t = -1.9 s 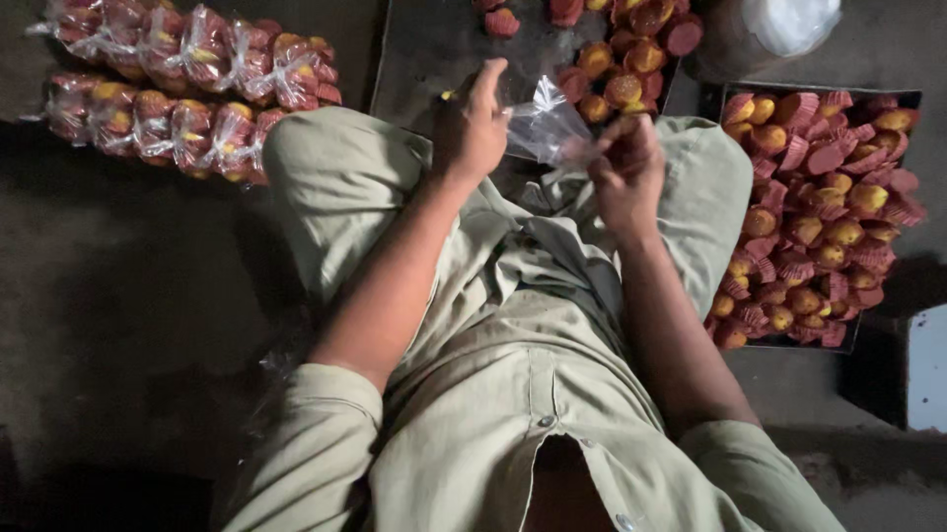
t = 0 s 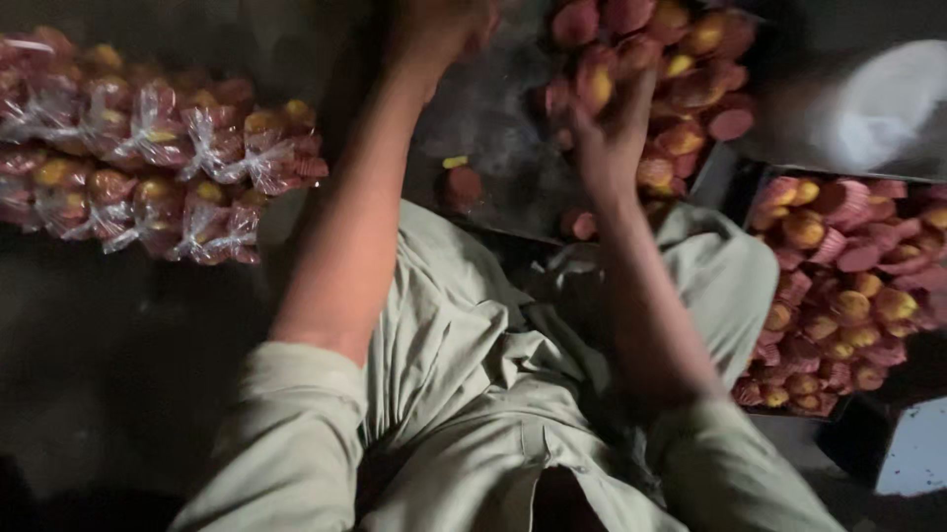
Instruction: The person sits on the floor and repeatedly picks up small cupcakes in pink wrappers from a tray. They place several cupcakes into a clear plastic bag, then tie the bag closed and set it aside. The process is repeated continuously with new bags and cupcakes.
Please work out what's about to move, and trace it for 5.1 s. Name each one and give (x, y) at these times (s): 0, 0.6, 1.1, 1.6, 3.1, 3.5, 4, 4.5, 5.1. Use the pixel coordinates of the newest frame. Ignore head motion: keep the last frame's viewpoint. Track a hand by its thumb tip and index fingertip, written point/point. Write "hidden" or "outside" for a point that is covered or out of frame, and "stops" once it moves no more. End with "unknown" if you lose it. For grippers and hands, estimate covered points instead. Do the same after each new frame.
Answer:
clear plastic bag: hidden (531, 161) (545, 261) (582, 269) (410, 114) (418, 116) (423, 123) (468, 115) (470, 147)
bunch of pink-wrapped cupcakes: (595, 80) (574, 248) (630, 354) (596, 244) (385, 112) (396, 109) (401, 122) (455, 117) (460, 149)
bunch of pink-wrapped cupcakes: hidden hidden hidden hidden hidden (526, 153) (580, 133) (639, 111) (613, 32)
left hand: (509, 15)/outside (532, 223)/(550, 204) (523, 242)/(544, 223) (598, 263)/(634, 244) (359, 120)/(371, 80) (361, 120)/(368, 88) (372, 124)/(381, 83) (426, 118)/(443, 68) (433, 148)/(448, 104)
right hand: (565, 97)/(622, 50) (549, 281)/(618, 253) (596, 366)/(665, 350) (576, 250)/(569, 231) (538, 117)/(549, 98) (517, 166)/(525, 144) (577, 82)/(615, 19) (610, 111)/(711, 63) (589, 62)/(614, 13)

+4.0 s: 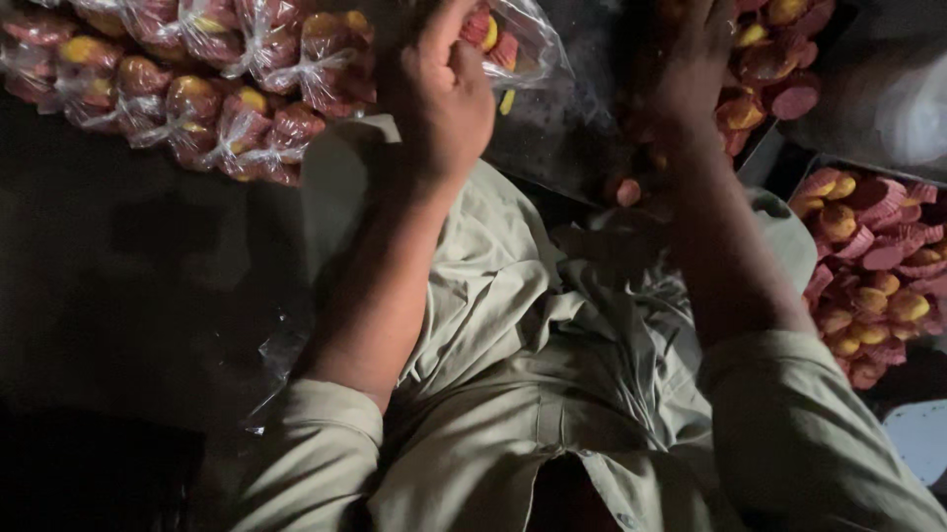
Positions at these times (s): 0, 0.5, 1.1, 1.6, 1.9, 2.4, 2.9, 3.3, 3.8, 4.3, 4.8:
clear plastic bag: (512, 41) (555, 43) (545, 82) (570, 111) (602, 170) (644, 276) (661, 266) (697, 328) (687, 312) (715, 377) (599, 329)
bunch of pink-wrapped cupcakes: (488, 37) (541, 43) (535, 82) (564, 114) (598, 171) (629, 241) (652, 293) (670, 333) (656, 318) hidden hidden
bunch of pink-wrapped cupcakes: (641, 94) (704, 78) outside (828, 201) (799, 292) (668, 278) (663, 247) (714, 310) (703, 300) hidden hidden
left hand: (455, 36)/outside (509, 41)/outside (506, 78)/(536, 28) (530, 105)/(568, 62) (562, 157)/(610, 121) (641, 248)/(683, 234) (750, 350)/(757, 332) (773, 433)/(774, 428) (774, 433)/(777, 431) (718, 369)/(734, 365) (572, 328)/(570, 308)
right hand: (645, 39)/outside (673, 76)/(791, 34) (665, 18)/outside (786, 218)/(863, 186) (756, 295)/(844, 279) (645, 304)/(676, 279) (685, 311)/(700, 284) (708, 359)/(713, 320) (679, 378)/(694, 348) (714, 398)/(733, 394) (629, 378)/(615, 342)

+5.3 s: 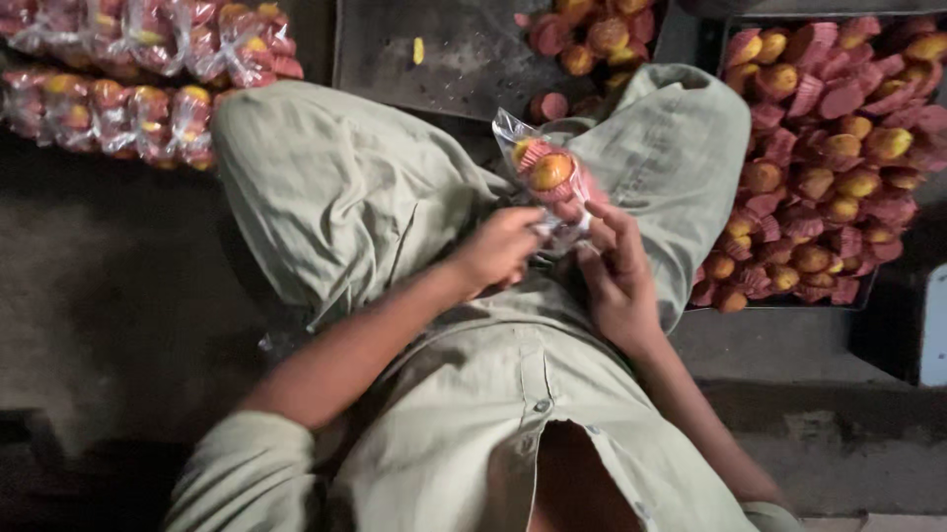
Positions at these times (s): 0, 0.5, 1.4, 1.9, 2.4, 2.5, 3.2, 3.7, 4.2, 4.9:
clear plastic bag: (550, 180) (656, 198) (622, 169) (445, 21) (300, 42) (305, 45) (270, 42) (298, 53) stops
left hand: (542, 229)/(559, 229) (670, 248)/(702, 181) (688, 253)/(703, 240) (404, 7)/outside outside (312, 35)/(300, 22) (322, 61)/outside (434, 138)/(423, 107) (448, 128)/(440, 105) (491, 128)/(494, 87)
right hand: (587, 252)/(589, 207) (690, 228)/(713, 220) (679, 264)/(676, 241) (695, 178)/(705, 170) (690, 175)/(698, 170) (685, 174)/(691, 169) outside outside outside (723, 9)/outside

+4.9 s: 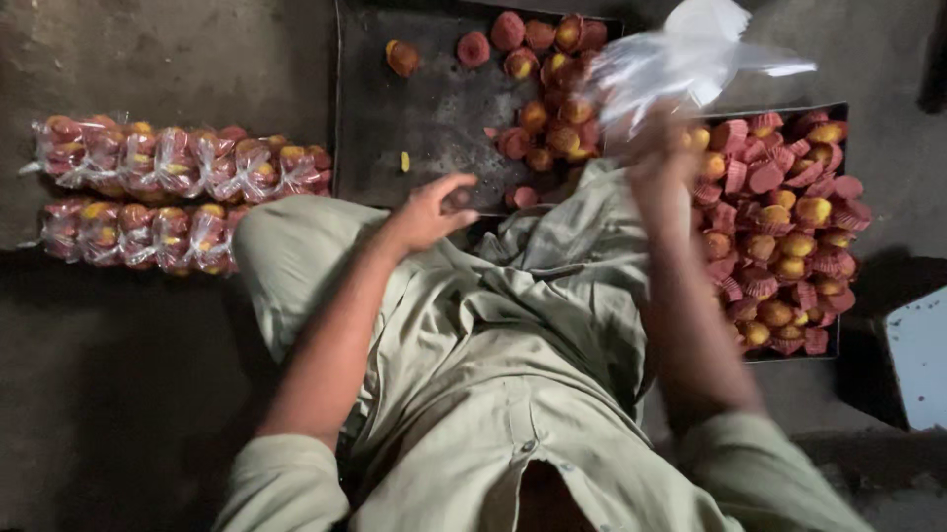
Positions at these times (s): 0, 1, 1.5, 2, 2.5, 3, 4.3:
clear plastic bag: (673, 74) (464, 187) (462, 181) (461, 150) (441, 134) (494, 233) (463, 200)
left hand: (471, 221)/(471, 187) (464, 236)/(463, 217) (451, 213)/(441, 192) (455, 174)/(457, 155) (412, 139)/(412, 140) (515, 189)/(499, 188) (446, 186)/(412, 196)
right hand: (649, 121)/(644, 105) (511, 214)/(513, 203) (462, 256)/(473, 255) (460, 242)/(462, 235) (469, 257)/(473, 254) (503, 204)/(499, 175) (522, 210)/(524, 200)

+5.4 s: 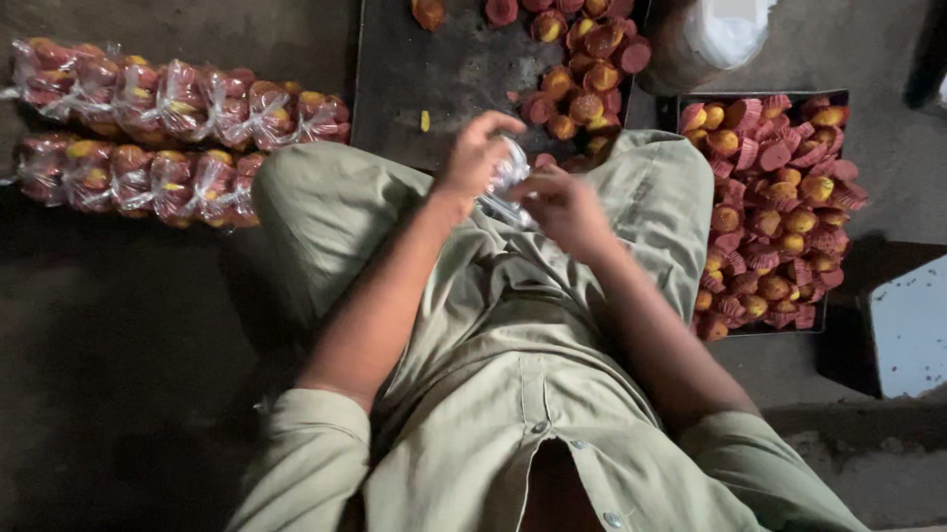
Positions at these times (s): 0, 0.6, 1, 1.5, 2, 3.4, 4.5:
clear plastic bag: (506, 185) (476, 99) (408, 60) (405, 65) (455, 56) hidden (557, 64)
bunch of pink-wrapped cupcakes: hidden hidden hidden hidden hidden (396, 48) (566, 141)
left hand: (516, 152)/(529, 134) (465, 104)/(444, 78) (456, 100)/(403, 55) (450, 99)/(399, 57) (472, 97)/(451, 37) (405, 58)/(398, 41) (534, 135)/(547, 125)
right hand: (533, 207)/(526, 192) (564, 91)/(604, 34) (562, 97)/(591, 47) (533, 109)/(532, 76) (510, 132)/(515, 108) (522, 55)/(518, 24) (558, 149)/(592, 132)

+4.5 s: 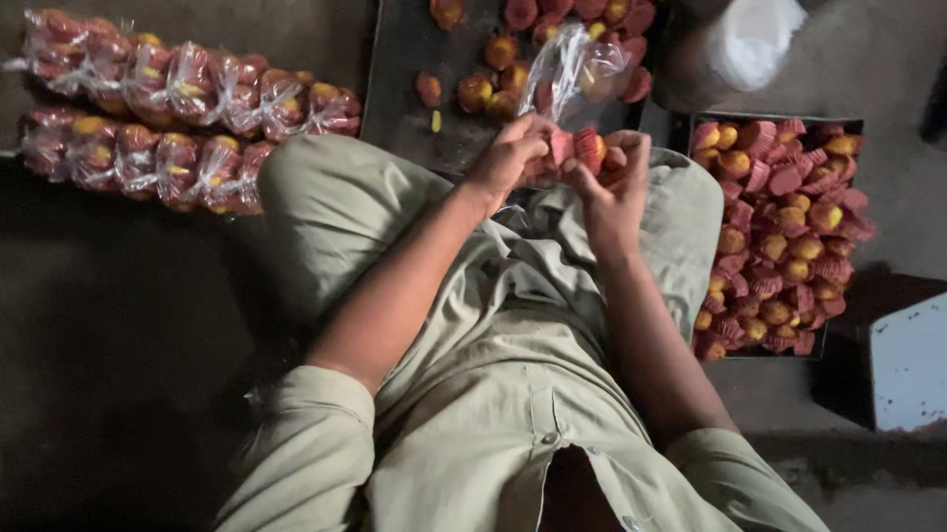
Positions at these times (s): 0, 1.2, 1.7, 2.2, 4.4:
clear plastic bag: (574, 74) (569, 211) (521, 177) (435, 70) (485, 68)
bunch of pink-wrapped cupcakes: (577, 152) hidden (517, 167) hidden (472, 67)
left hand: (546, 143)/(559, 134) (572, 168)/(591, 145) (503, 150)/(525, 130) (400, 58)/(399, 65) (449, 78)/(454, 38)
right hand: (569, 159)/(604, 145) (546, 182)/(538, 167) (537, 190)/(535, 177) (534, 115)/(534, 88) (539, 61)/(575, 1)

